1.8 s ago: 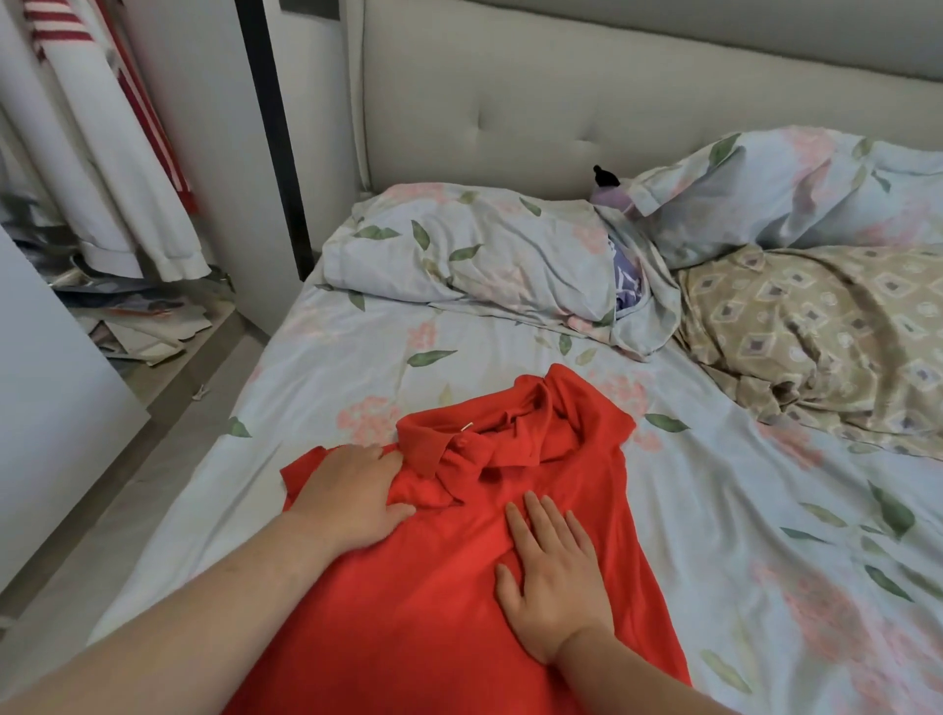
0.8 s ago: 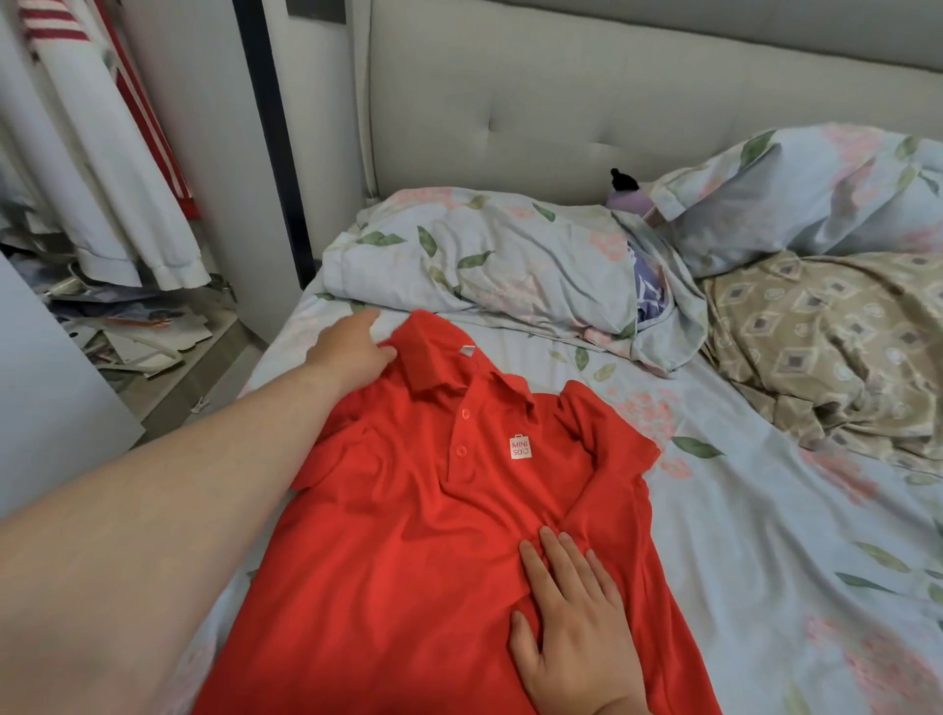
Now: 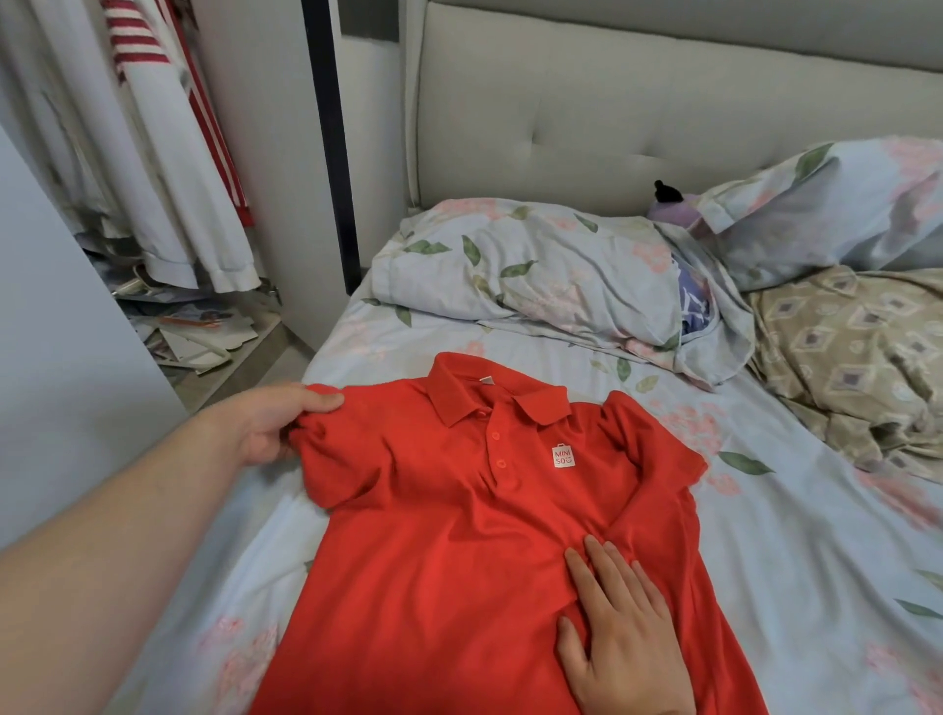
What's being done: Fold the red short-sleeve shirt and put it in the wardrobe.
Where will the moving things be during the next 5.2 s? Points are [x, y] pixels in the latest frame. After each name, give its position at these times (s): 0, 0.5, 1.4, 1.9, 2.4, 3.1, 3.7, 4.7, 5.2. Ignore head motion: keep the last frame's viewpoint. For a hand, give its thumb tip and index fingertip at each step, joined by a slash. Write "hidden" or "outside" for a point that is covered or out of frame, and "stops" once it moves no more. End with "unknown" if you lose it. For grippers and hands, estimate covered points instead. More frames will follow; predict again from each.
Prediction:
red polo shirt: [494, 560] [489, 561] [484, 573] [483, 578] [485, 559] [513, 536] [532, 516] [573, 512] [581, 509]
left hand: [348, 404]/[347, 399] [300, 387]/[294, 405] [300, 421]/[310, 437] [247, 438]/[255, 429] [476, 525]/[455, 482] [479, 534]/[457, 499] [551, 408]/[533, 369] [650, 415]/[658, 413] [676, 395]/[666, 381]
right hand: [564, 629]/[573, 573] [562, 628]/[571, 573] [566, 622]/[573, 568] [565, 622]/[572, 566] [548, 624]/[553, 563] [714, 454]/[692, 453] [734, 473]/[735, 446] [712, 491]/[711, 476] [736, 484]/[739, 444]

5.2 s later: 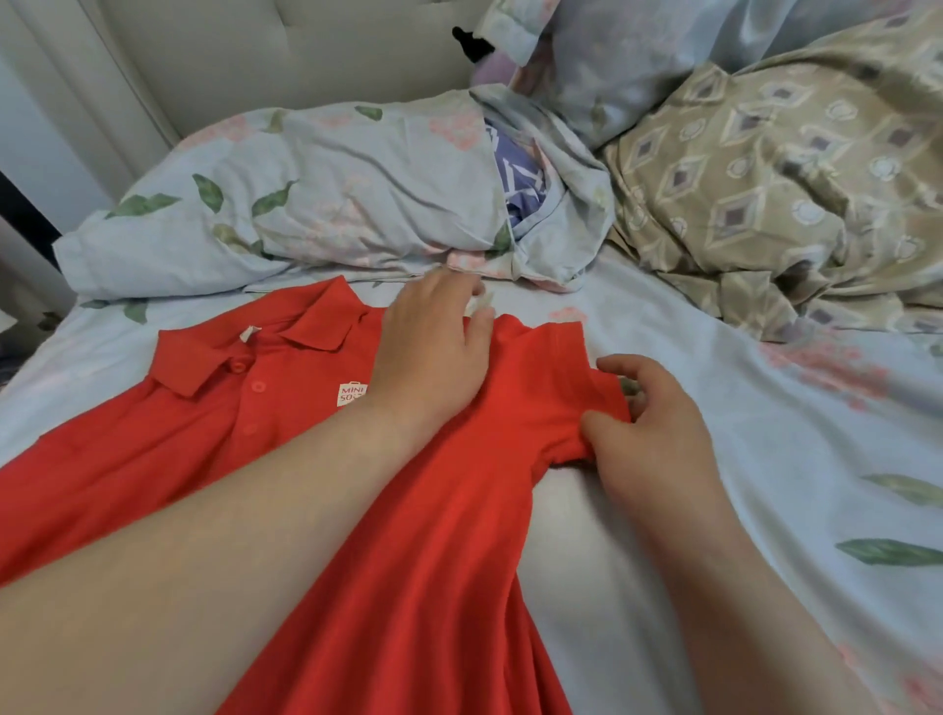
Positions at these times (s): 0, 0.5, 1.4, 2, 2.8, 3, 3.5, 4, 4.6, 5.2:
red polo shirt: [368, 531] [293, 496] [313, 542] [287, 643] outside outside outside [214, 659] [263, 613] [253, 627]
left hand: [489, 313]/[479, 297] [531, 411]/[510, 356] [427, 457]/[385, 367] [309, 525]/[260, 445] outside outside outside outside outside [27, 547]/[25, 487]
right hand: [592, 420]/[587, 360] [589, 371]/[607, 330] [523, 424]/[548, 366] [522, 447]/[563, 414] outside outside outside/[43, 585] outside/[109, 591] outside/[138, 611] outside/[111, 577]

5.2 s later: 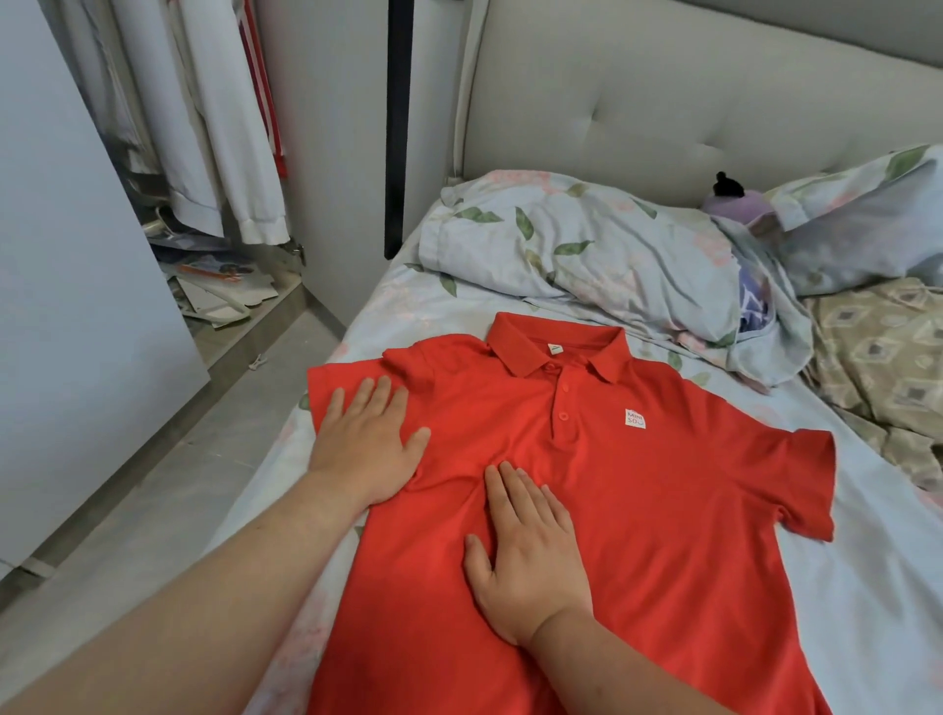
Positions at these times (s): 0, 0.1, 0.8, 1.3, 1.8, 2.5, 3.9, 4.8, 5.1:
red polo shirt: [582, 528] [586, 530] [580, 521] [581, 516] [580, 519] [588, 521] [561, 490] stops
left hand: [423, 424]/[398, 382] [423, 410]/[404, 370] [319, 348]/[316, 362] [332, 385]/[331, 382] [362, 367]/[356, 355] [464, 460]/[440, 413] [416, 388]/[436, 383] [399, 328]/[412, 332] [390, 340]/[389, 321]
right hand: [469, 532]/[486, 464] [471, 534]/[486, 464] [469, 531]/[485, 468] [472, 532]/[484, 465] [472, 530]/[491, 459] [470, 529]/[488, 463] [410, 451]/[468, 412] [458, 407]/[422, 399] [448, 429]/[448, 408]

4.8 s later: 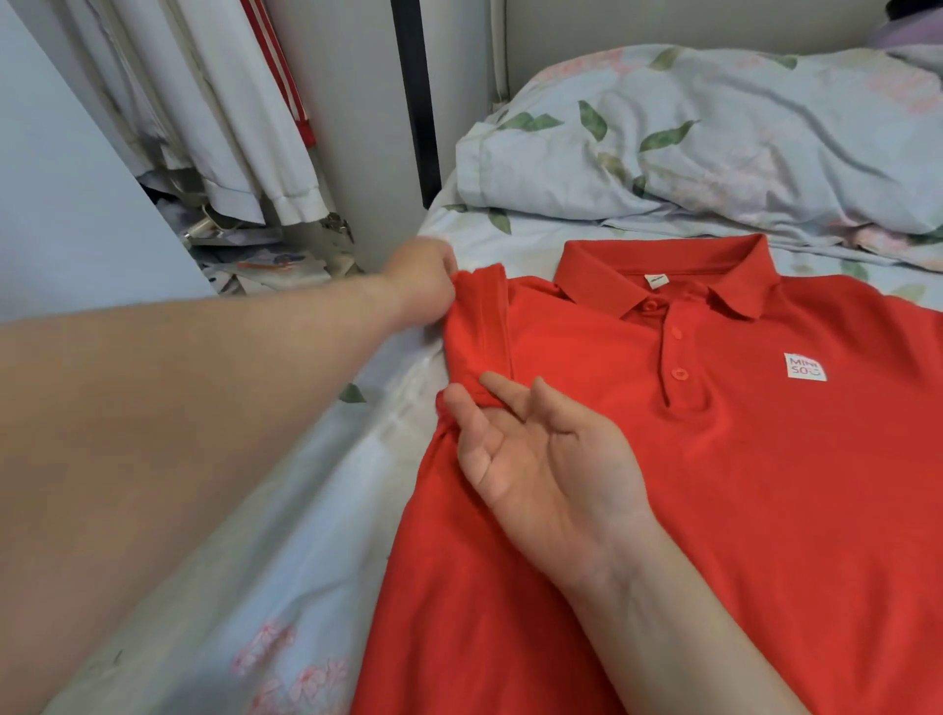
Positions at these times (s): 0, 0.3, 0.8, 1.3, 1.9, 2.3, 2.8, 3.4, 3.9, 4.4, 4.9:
red polo shirt: [693, 494] [690, 492] [723, 506] [717, 488] [803, 459] [860, 467] [791, 481] [777, 498] [789, 547] [744, 677] outside
left hand: [437, 281]/[454, 284] [422, 295]/[420, 271] [511, 393]/[510, 340] [485, 393]/[481, 352] outside outside outside [936, 404]/[929, 352] [819, 581]/[753, 450] outside/[688, 591] outside
right hand: [514, 373]/[466, 366] [507, 406]/[505, 376] [595, 412]/[591, 379] outside outside outside outside outside outside outside unknown

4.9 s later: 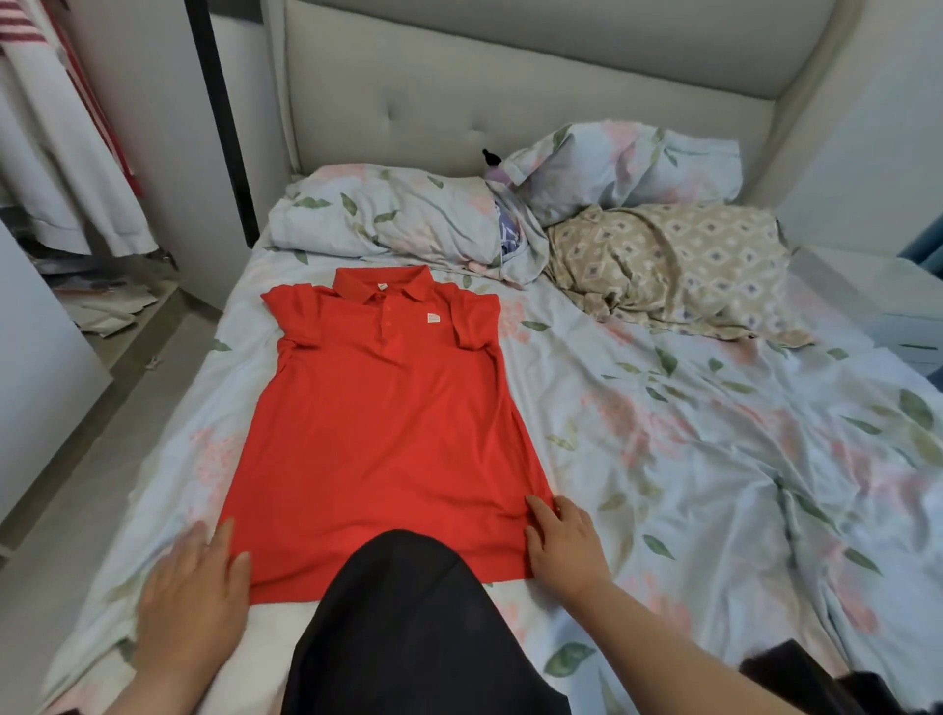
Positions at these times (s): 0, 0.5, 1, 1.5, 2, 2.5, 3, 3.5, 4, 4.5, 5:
red polo shirt: [386, 435] [388, 426] [392, 372] [385, 435] [404, 495] [389, 452] [391, 434] [394, 429] [396, 442] [392, 446] [379, 390]
left hand: [242, 552]/[228, 525] [203, 555]/[236, 537] [140, 358]/[160, 370] outside/[54, 360] [77, 523]/[137, 486] [212, 358]/[214, 365] [291, 332]/[283, 322] [275, 513]/[271, 513] [233, 508]/[222, 518] [219, 524]/[210, 515] [108, 361]/[142, 341]
right hand: [532, 523]/[532, 492] [566, 480]/[542, 442] [628, 343]/[602, 359] [647, 363]/[622, 377] [647, 453]/[632, 462] [593, 376]/[588, 379] [521, 366]/[541, 346] [511, 499]/[505, 507] [562, 494]/[559, 498] [558, 506]/[560, 496] [615, 352]/[600, 335]

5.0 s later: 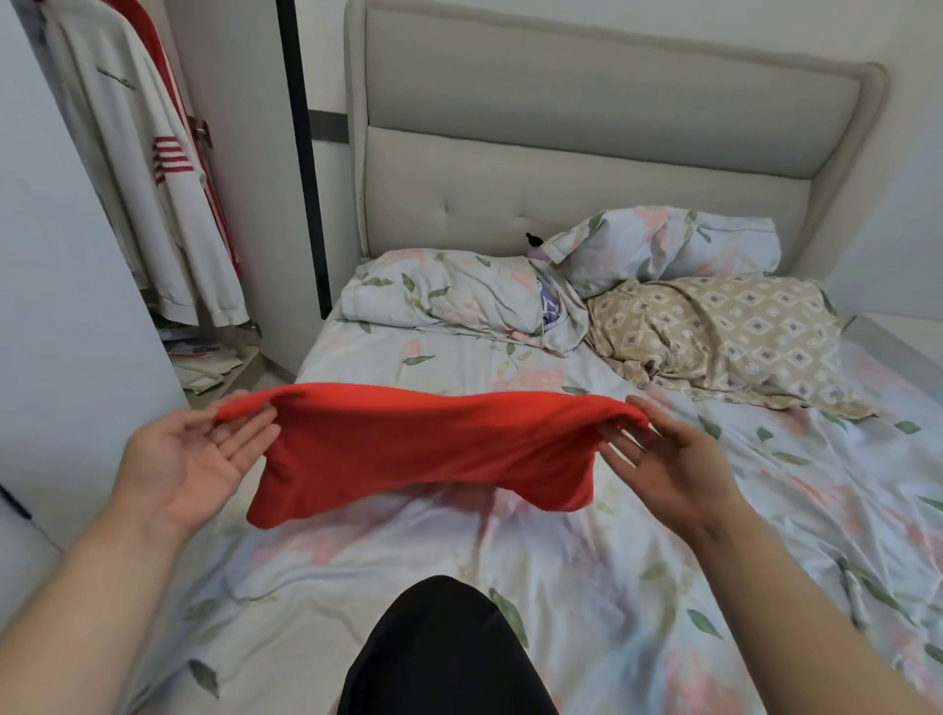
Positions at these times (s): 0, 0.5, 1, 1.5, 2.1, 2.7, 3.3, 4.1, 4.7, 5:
red polo shirt: [427, 442] [434, 463] [431, 481] [427, 480] [427, 476] [403, 476] [401, 462] [351, 482] [354, 486] [340, 511]
left hand: [224, 411]/[248, 396] [269, 353]/[283, 353] [333, 402]/[323, 391] [391, 569]/[396, 560] [392, 547]/[390, 536] [565, 427]/[528, 435] [488, 421]/[496, 411] [276, 506]/[269, 516] [315, 523]/[318, 515] [291, 545]/[288, 536]
right hand: [638, 415]/[624, 399] [626, 366]/[597, 350] [524, 397]/[529, 377] [502, 564]/[485, 543] [503, 515]/[513, 499] [554, 499]/[570, 518] [493, 487]/[502, 493] [406, 495]/[413, 484] [414, 525]/[415, 529] [412, 530]/[399, 516]

